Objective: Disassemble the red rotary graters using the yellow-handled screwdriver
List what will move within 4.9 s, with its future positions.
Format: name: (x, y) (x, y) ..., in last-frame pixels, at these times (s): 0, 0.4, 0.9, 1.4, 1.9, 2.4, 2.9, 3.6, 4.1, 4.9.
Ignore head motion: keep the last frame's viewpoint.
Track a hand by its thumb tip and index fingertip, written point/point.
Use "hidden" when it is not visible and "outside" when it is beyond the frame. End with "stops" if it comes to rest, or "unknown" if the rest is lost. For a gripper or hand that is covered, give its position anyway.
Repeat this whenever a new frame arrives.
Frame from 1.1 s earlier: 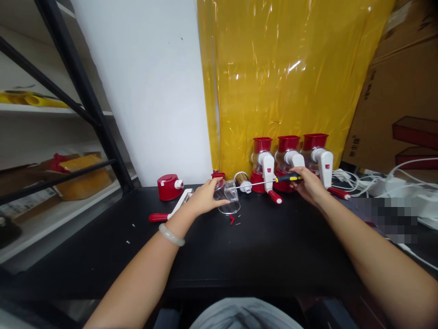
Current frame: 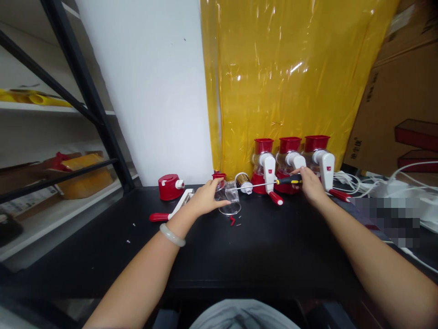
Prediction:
right hand: (296, 168)/(292, 174) (294, 169)/(295, 169) (294, 170)/(294, 168) (297, 173)/(294, 171) (298, 178)/(294, 171) (298, 170)/(294, 170) (293, 171)/(294, 173) (298, 177)/(297, 170) (301, 175)/(298, 169) (295, 173)/(296, 171)

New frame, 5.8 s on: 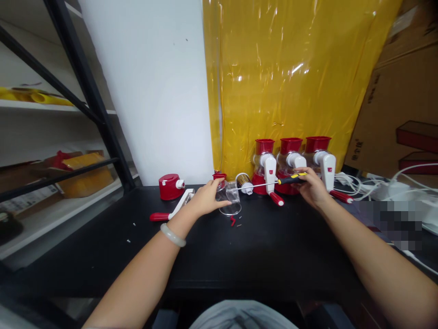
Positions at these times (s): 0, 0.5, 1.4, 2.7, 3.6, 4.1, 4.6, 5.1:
left hand: (231, 203)/(225, 180) (231, 203)/(225, 179) (231, 203)/(224, 179) (231, 203)/(225, 179) (231, 203)/(225, 180) (231, 203)/(219, 183) (231, 203)/(222, 192) (231, 203)/(222, 190)

